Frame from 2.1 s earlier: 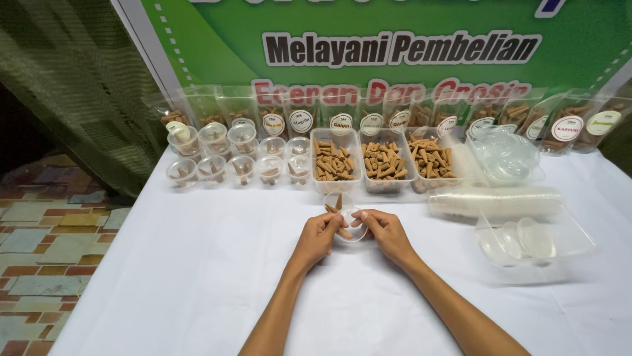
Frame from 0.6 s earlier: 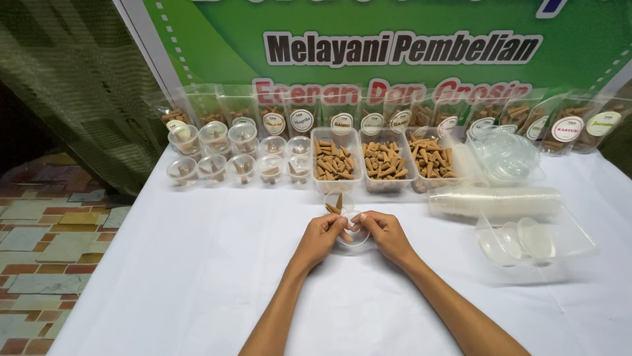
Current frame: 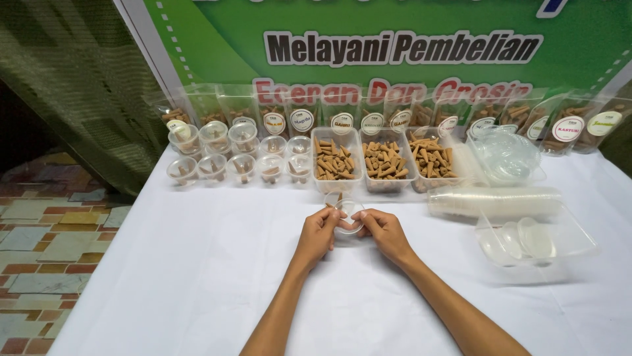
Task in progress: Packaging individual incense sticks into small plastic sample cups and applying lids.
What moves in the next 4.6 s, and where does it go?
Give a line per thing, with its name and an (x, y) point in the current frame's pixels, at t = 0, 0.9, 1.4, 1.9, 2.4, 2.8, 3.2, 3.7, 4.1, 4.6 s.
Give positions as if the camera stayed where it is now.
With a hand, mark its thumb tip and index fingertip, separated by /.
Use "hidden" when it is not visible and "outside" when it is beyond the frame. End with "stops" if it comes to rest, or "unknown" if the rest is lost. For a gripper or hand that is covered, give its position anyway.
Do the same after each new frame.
clear round plastic lid: (349, 218) (356, 222) (351, 223) (357, 223) (349, 224) (354, 233) (351, 222) (354, 233) (354, 235) (376, 203)
left hand: (338, 212)/(347, 217) (350, 222)/(356, 223) (342, 215)/(350, 222) (352, 225)/(356, 223) (338, 213)/(349, 222) (347, 220)/(355, 230) (341, 212)/(351, 221) (350, 219)/(356, 233) (350, 220)/(353, 232) (347, 224)/(331, 211)
right hand: (363, 212)/(352, 218) (368, 209)/(355, 215) (362, 214)/(349, 217) (366, 210)/(354, 216) (360, 213)/(348, 214) (360, 215)/(350, 221) (363, 211)/(351, 218) (361, 213)/(349, 224) (359, 214)/(349, 225) (390, 196)/(375, 194)

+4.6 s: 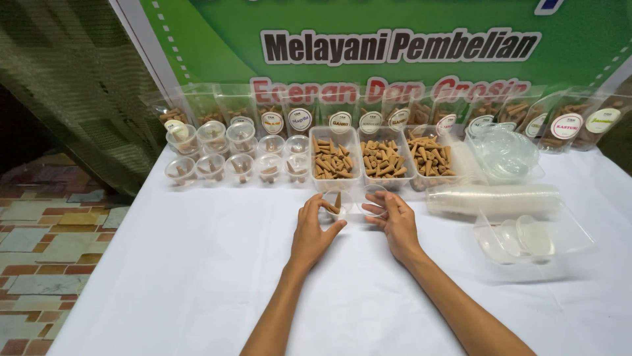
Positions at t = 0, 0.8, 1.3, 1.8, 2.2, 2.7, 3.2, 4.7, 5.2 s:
clear round plastic lid: (375, 203) (343, 209) (343, 209) (343, 209) (350, 207) stops
small clear sample cup with incense cones: (336, 205) (337, 213) (338, 214) (341, 213) (349, 211) stops
left hand: (346, 223)/(330, 210) (348, 225)/(333, 212) (346, 225)/(330, 209) (346, 223)/(338, 208) (347, 225)/(341, 199) stops
right hand: (389, 195)/(374, 193) (351, 220)/(345, 205) (348, 224)/(340, 209) (354, 218)/(346, 200) (356, 218)/(359, 193) (349, 226)/(350, 200) (355, 214)/(351, 198) (351, 220)/(351, 196) (361, 205)/(352, 196)

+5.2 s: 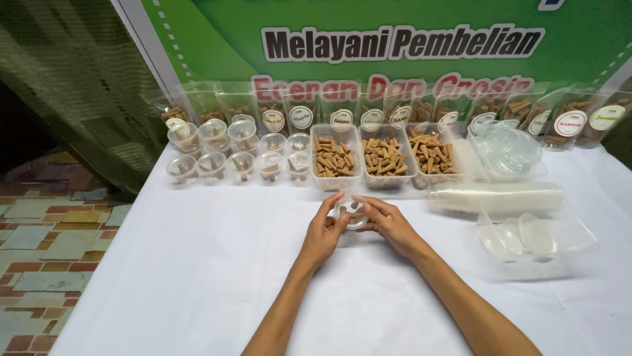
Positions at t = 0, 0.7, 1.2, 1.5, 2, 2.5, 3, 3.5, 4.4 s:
clear round plastic lid: (352, 209) (351, 209) (351, 209) (353, 206) (352, 209) (353, 207) (352, 211) (351, 211) (327, 203)
small clear sample cup with incense cones: (352, 213) (351, 212) (351, 212) (353, 210) (352, 212) (353, 211) (352, 214) (350, 216) (327, 208)
left hand: (346, 216)/(342, 194) (348, 219)/(341, 195) (346, 219)/(340, 194) (354, 218)/(342, 195) (348, 218)/(343, 196) (353, 217)/(343, 195) (346, 216)/(345, 194) (333, 206)/(340, 201) (308, 197)/(317, 195)
right hand: (362, 203)/(352, 194) (354, 213)/(352, 193) (360, 209)/(355, 196) (350, 220)/(352, 192) (358, 206)/(352, 195) (350, 220)/(352, 193) (360, 206)/(351, 198) (350, 219)/(347, 200) (333, 228)/(334, 198)

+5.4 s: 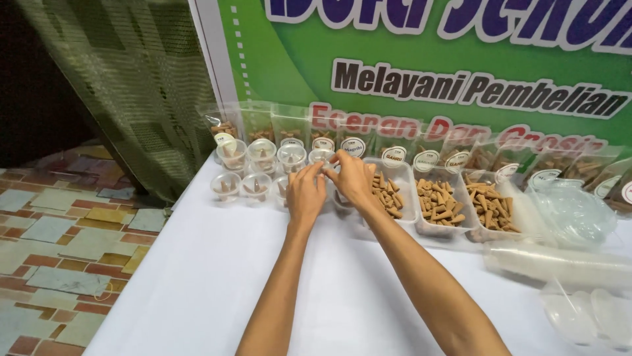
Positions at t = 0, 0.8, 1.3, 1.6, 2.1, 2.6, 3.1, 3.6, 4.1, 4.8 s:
small clear plastic cup: hidden hidden hidden hidden (500, 258) (498, 260) (486, 259) (410, 254) (382, 250) (379, 250)
left hand: (321, 176)/(323, 163) (341, 191)/(343, 178) (442, 269)/(452, 262) (495, 270)/(502, 261) (495, 270)/(497, 240) (490, 270)/(493, 242) (480, 271)/(481, 244) (406, 266)/(395, 241) (394, 262)/(372, 239) (387, 257)/(367, 227)
right hand: (324, 172)/(330, 164) (343, 178)/(340, 167) (451, 263)/(445, 255) (508, 282)/(505, 266) (500, 286)/(512, 254) (499, 285)/(516, 253) (506, 280)/(524, 255) (431, 252)/(427, 244) (402, 248)/(398, 249) (402, 254)/(395, 246)

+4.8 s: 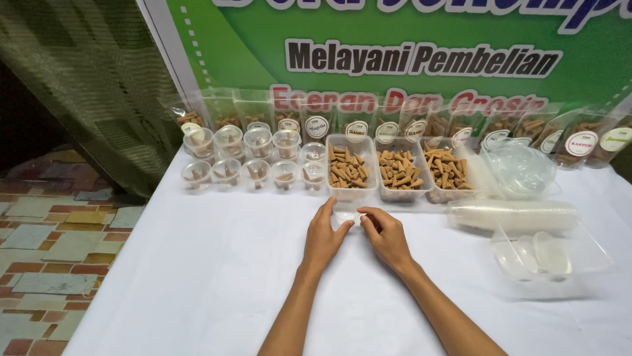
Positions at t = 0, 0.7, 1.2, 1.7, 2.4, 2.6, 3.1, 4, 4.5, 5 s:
brown incense cone: hidden hidden hidden (347, 162) (341, 212) stops
right hand: (365, 218)/(359, 212) (345, 170)/(343, 166) (345, 170)/(346, 168) (346, 161)/(346, 160) (349, 216)/(341, 210) (344, 215)/(340, 211) (347, 214)/(340, 212) (350, 197)/(343, 192) (359, 178)/(352, 176) (360, 178)/(354, 177)

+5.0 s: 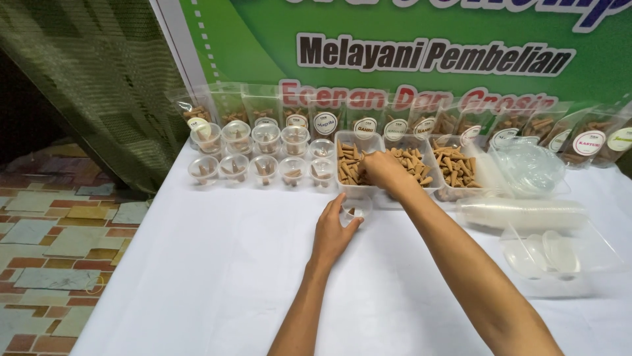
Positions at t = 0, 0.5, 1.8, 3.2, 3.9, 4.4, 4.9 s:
brown incense cone: hidden (360, 192) (354, 209) stops
right hand: (368, 177)/(362, 176) (365, 198)/(358, 193) (363, 211)/(348, 209) (379, 164)/(380, 170) (372, 208)/(366, 209) (372, 207)/(366, 211) (373, 177)/(370, 174)

